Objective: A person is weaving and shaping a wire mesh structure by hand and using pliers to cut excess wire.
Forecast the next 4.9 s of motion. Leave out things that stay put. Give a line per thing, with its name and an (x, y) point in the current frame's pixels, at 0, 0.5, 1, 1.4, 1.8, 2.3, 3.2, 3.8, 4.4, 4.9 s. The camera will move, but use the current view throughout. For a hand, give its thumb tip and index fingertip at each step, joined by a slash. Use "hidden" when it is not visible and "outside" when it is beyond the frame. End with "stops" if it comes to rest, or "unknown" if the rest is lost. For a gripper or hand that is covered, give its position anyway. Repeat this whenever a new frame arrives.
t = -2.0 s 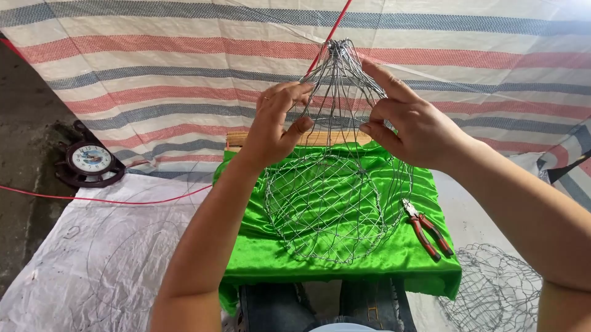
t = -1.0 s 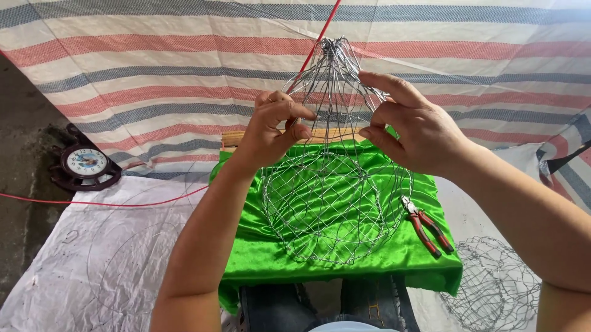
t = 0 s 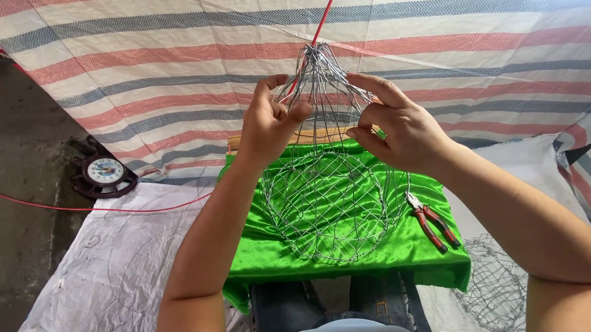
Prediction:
left hand: (309, 106)/(283, 79) (304, 111)/(296, 81) (267, 145)/(274, 136) (303, 146)/(284, 119) (338, 120)/(333, 122) (342, 127)/(338, 127) (346, 111)/(340, 117) (316, 117)/(310, 102) (274, 114)/(282, 89) (278, 125)/(293, 80)
right hand: (352, 131)/(370, 134) (354, 130)/(372, 135) (349, 124)/(364, 126) (348, 126)/(364, 125) (373, 109)/(374, 103) (369, 116)/(355, 104) (358, 102)/(355, 107) (354, 123)/(357, 124) stops

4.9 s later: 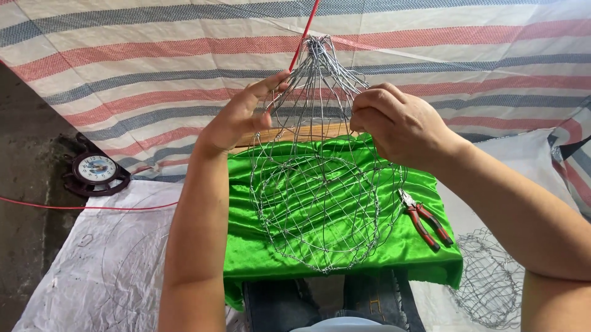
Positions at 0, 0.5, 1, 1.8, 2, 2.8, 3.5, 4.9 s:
cone-shaped wire mesh basket: (326, 161) (327, 164) (327, 163) (332, 165) (331, 165) (329, 159) (332, 158) (340, 160)
left hand: (273, 123)/(288, 75) (304, 122)/(294, 72) (339, 135)/(333, 133) (347, 141)/(347, 119) (341, 136)/(341, 125) (337, 129)/(340, 124) (333, 120)/(327, 127) (343, 129)/(335, 125)

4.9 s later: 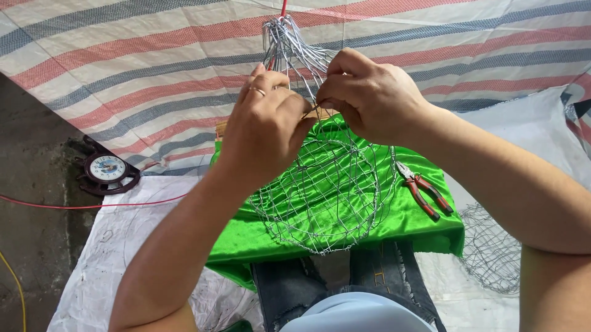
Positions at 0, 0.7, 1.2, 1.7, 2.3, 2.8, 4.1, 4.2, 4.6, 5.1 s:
left hand: (313, 114)/(304, 110) (298, 106)/(293, 109) (298, 107)/(293, 116) (295, 121)/(301, 110) (297, 106)/(297, 101) (299, 98)/(303, 96) (298, 94)/(297, 110) (299, 94)/(299, 109) (294, 91)/(296, 107) (302, 108)/(296, 110)
right hand: (328, 98)/(323, 99) (327, 102)/(323, 99) (327, 105)/(320, 111) (333, 91)/(332, 98) (343, 85)/(333, 91) (324, 99)/(322, 93) (329, 83)/(322, 91) (327, 85)/(321, 94) (316, 89)/(313, 93) (318, 94)/(312, 93)

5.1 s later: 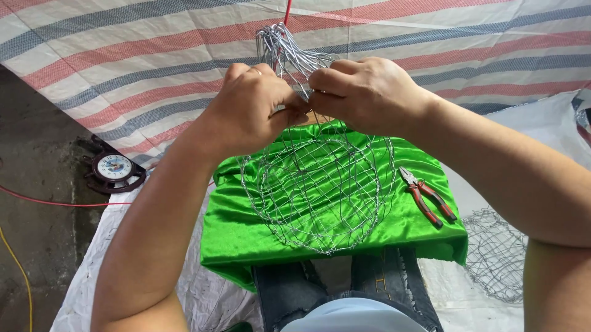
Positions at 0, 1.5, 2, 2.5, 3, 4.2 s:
cone-shaped wire mesh basket: (312, 148) (313, 147) (312, 146) (313, 146) (311, 148) (327, 145)
left hand: (304, 114)/(299, 116) (296, 101)/(291, 109) (287, 98)/(292, 105) (297, 94)/(290, 97) (294, 110)/(291, 115) (306, 103)/(301, 110)
right hand: (321, 100)/(315, 100) (334, 86)/(321, 92) (332, 85)/(320, 88) (329, 87)/(320, 94) (334, 89)/(319, 94) (415, 214)/(436, 189)

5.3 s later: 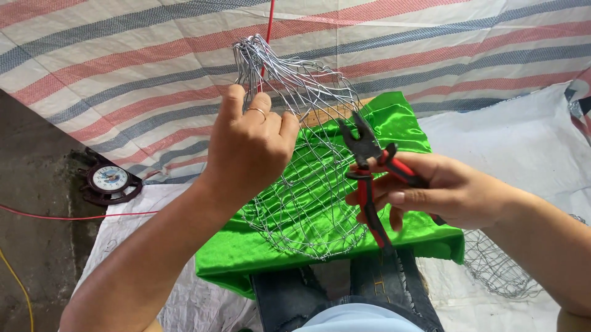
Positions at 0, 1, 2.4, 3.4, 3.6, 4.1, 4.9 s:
cone-shaped wire mesh basket: (297, 152) (298, 159) (302, 158) (306, 157) stops
red and black pliers: (380, 175) (368, 101) (390, 120) (371, 173) (373, 169) (373, 169) (366, 167)
left hand: (279, 110)/(278, 128) (281, 116)/(280, 127) (300, 122)/(295, 129) (296, 120)/(284, 137) (292, 113)/(284, 126) (292, 116)/(289, 125) (290, 101)/(287, 116)
right hand: (398, 200)/(364, 170) (383, 107)/(345, 89) (406, 136)/(405, 139) (372, 191)/(372, 194) (375, 188)/(373, 190) (374, 188)/(371, 192) (365, 184)/(363, 188)

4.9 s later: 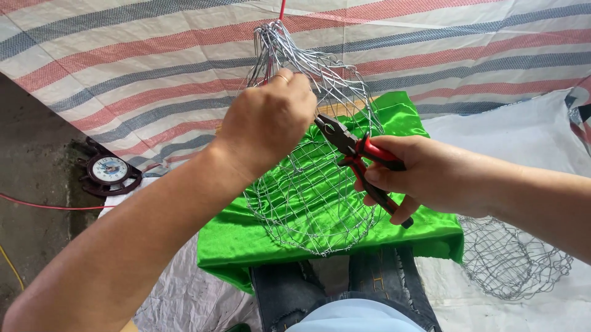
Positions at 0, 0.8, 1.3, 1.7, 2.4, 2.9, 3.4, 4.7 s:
cone-shaped wire mesh basket: (311, 148) (304, 146) (286, 147) (288, 150) (304, 147) (305, 147) (301, 146) (306, 149)
red and black pliers: (366, 159) (363, 155) (354, 159) (353, 170) (350, 171) (358, 165) (358, 165) (370, 94)
left hand: (294, 91)/(290, 105) (298, 136)/(293, 113) (278, 116)/(283, 120) (282, 121)/(285, 129) (302, 132)/(292, 98) (311, 141)/(288, 114) (292, 118)/(290, 122) (279, 108)/(284, 129)
right hand: (365, 174)/(363, 178) (366, 167)/(365, 173) (358, 169)/(364, 183) (347, 178)/(354, 203) (348, 190)/(348, 192) (355, 182)/(361, 193) (358, 176)/(357, 190) (395, 108)/(395, 107)

